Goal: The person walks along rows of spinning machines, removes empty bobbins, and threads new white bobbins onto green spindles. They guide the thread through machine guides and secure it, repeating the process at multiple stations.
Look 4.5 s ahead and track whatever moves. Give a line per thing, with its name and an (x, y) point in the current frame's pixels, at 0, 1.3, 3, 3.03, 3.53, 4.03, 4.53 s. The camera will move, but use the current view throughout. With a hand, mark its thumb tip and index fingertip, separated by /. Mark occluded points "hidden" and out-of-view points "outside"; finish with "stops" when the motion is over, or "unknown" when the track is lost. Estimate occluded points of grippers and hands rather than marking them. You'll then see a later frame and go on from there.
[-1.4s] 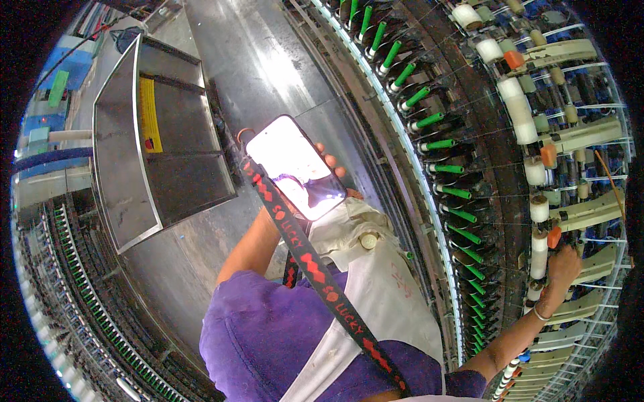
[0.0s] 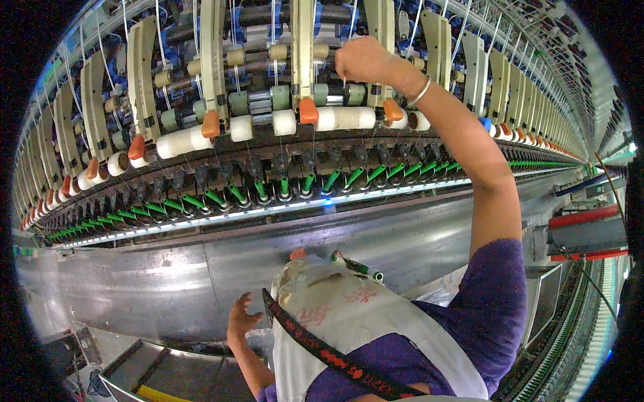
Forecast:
left hand: (263, 315)/(250, 294) (278, 269)/(271, 249) (289, 266)/(288, 244) stops
right hand: (352, 70)/(352, 71) (350, 96)/(350, 90) (441, 190)/(432, 179) (440, 187)/(431, 176) (422, 176)/(420, 164) (421, 165)/(421, 155) (428, 164)/(427, 154)

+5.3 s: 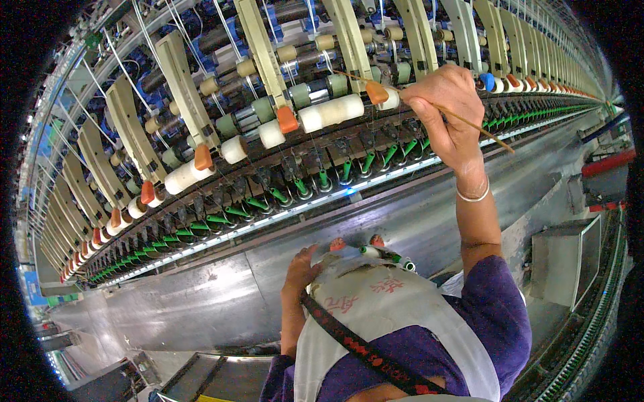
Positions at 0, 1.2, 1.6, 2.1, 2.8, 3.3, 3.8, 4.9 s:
thin wooden stick: (423, 100) (300, 40) (299, 40) (328, 50) (362, 66) (578, 201) (582, 199) hidden
nearly empty green bobbin: (394, 258) (394, 258) (394, 258) (394, 258) (394, 258) (394, 258) (418, 278) (419, 245)
left hand: (319, 266)/(315, 246) (310, 254)/(311, 237) (316, 252)/(317, 235) (321, 259)/(322, 241) (325, 256)/(324, 236) (356, 219)/(353, 201) (403, 283)/(413, 275) (408, 240)/(407, 234)
right hand: (410, 100)/(409, 99) (317, 68)/(342, 65) (314, 66)/(334, 65) (339, 59)/(345, 56) (382, 66)/(393, 71) (585, 191)/(583, 218) (578, 178)/(580, 195) (428, 239)/(422, 225)

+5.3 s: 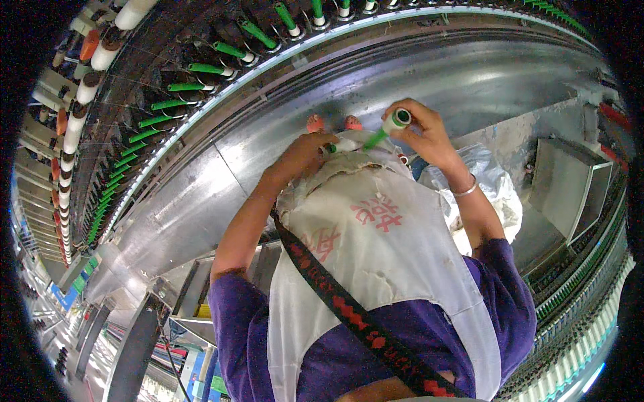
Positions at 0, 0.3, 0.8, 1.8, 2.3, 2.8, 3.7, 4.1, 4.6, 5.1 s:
nearly empty green bobbin: (387, 129) (380, 147) (364, 118) stops
full white yarn bobbin: (340, 147) (355, 140) (310, 88) (322, 92) (401, 205) (414, 197) (484, 168) (470, 170) (470, 147) (453, 142)
left hand: (326, 155)/(336, 139) (345, 144)/(351, 131) (242, 70)/(271, 64) (230, 61)/(240, 63) (363, 113)/(370, 115) (247, 97)/(248, 96) (278, 61)/(277, 62) (274, 56)/(275, 57) (265, 47)/(265, 45) (290, 57)/(271, 52)
right hand: (392, 132)/(387, 113) (390, 154)/(379, 140) (348, 105)/(334, 97) (371, 90)/(346, 115) (307, 43)/(302, 26) (288, 72)/(282, 80) (369, 34)/(364, 38) (359, 18)/(354, 20) (324, 43)/(317, 48) (272, 71)/(269, 72)

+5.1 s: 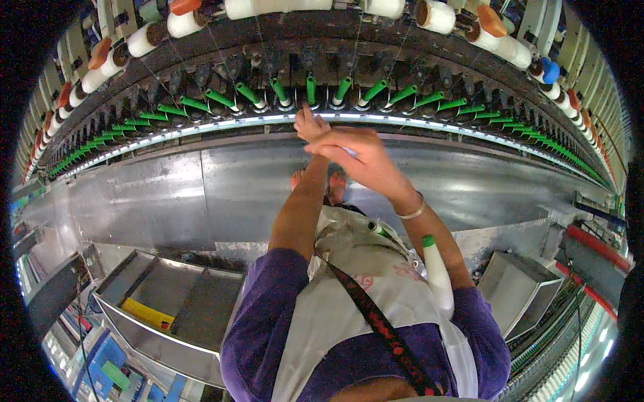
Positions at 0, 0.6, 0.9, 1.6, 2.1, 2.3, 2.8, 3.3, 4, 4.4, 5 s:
full white yarn bobbin: (438, 275) (414, 279) (399, 273) (411, 299) (392, 305) (398, 294) (391, 279) (368, 271) (496, 324) (523, 309) (506, 343)
left hand: (318, 117)/(305, 105) (328, 146)/(326, 133) (339, 181)/(367, 176) (284, 133)/(285, 129) (283, 81)/(282, 78) (280, 112)/(282, 109) (341, 223)/(350, 227) (395, 219)/(394, 230) (538, 265)/(536, 265) (547, 276)/(547, 275) (480, 287)/(472, 296)
right hand: (321, 151)/(317, 148) (320, 60)/(314, 63) (303, 116)/(300, 107) (331, 156)/(327, 150) (303, 79)/(296, 77) (317, 25)/(315, 24) (324, 27)/(336, 26) (306, 170)/(309, 159) (511, 305)/(510, 292) (542, 288)/(537, 286) (516, 339)/(514, 334)

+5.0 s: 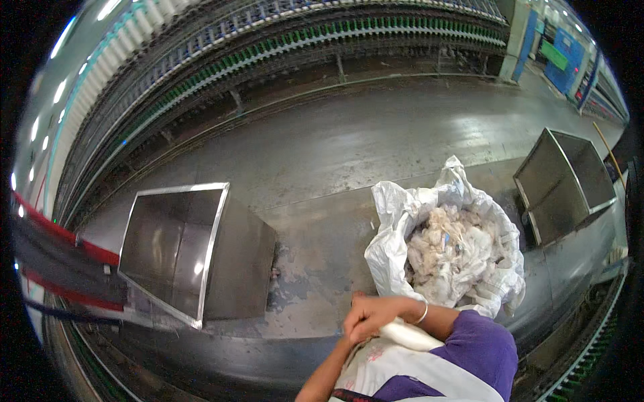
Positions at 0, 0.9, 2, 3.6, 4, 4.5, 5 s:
left hand: (374, 336)/(377, 317) (308, 142)/(310, 140) (220, 100)/(222, 97) (138, 184)/(140, 185) (127, 188)/(128, 189) (113, 180)/(114, 181) (123, 187)/(124, 187)
right hand: (355, 341)/(358, 341) (286, 126)/(291, 126) (215, 103)/(216, 104) (115, 127)/(114, 127) (115, 117)/(115, 115) (116, 113)/(115, 112) (119, 121)/(119, 120)

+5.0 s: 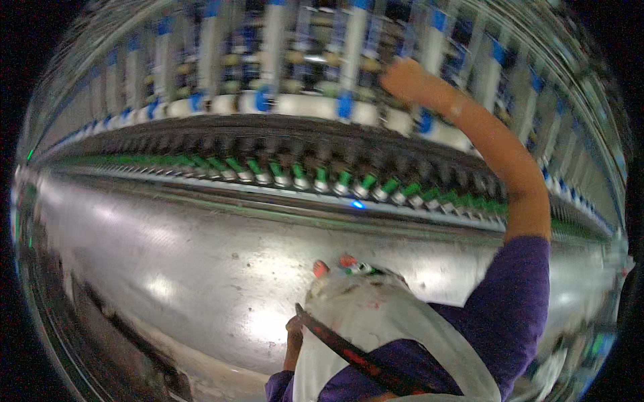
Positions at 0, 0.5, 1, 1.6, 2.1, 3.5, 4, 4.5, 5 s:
left hand: (296, 316)/(298, 314) (288, 291)/(286, 289) (261, 350)/(263, 351) (171, 292)/(174, 293) (156, 300)/(158, 301) (66, 242)/(67, 242) (63, 229)/(63, 229) (53, 228)/(54, 229) (51, 217)/(52, 217)
right hand: (398, 89)/(397, 85) (411, 100)/(414, 92) (261, 151)/(263, 138) (187, 219)/(189, 219) (102, 209)/(104, 210) (77, 193)/(77, 192) (66, 192)/(67, 191) (41, 203)/(42, 203) (39, 200)/(40, 199)

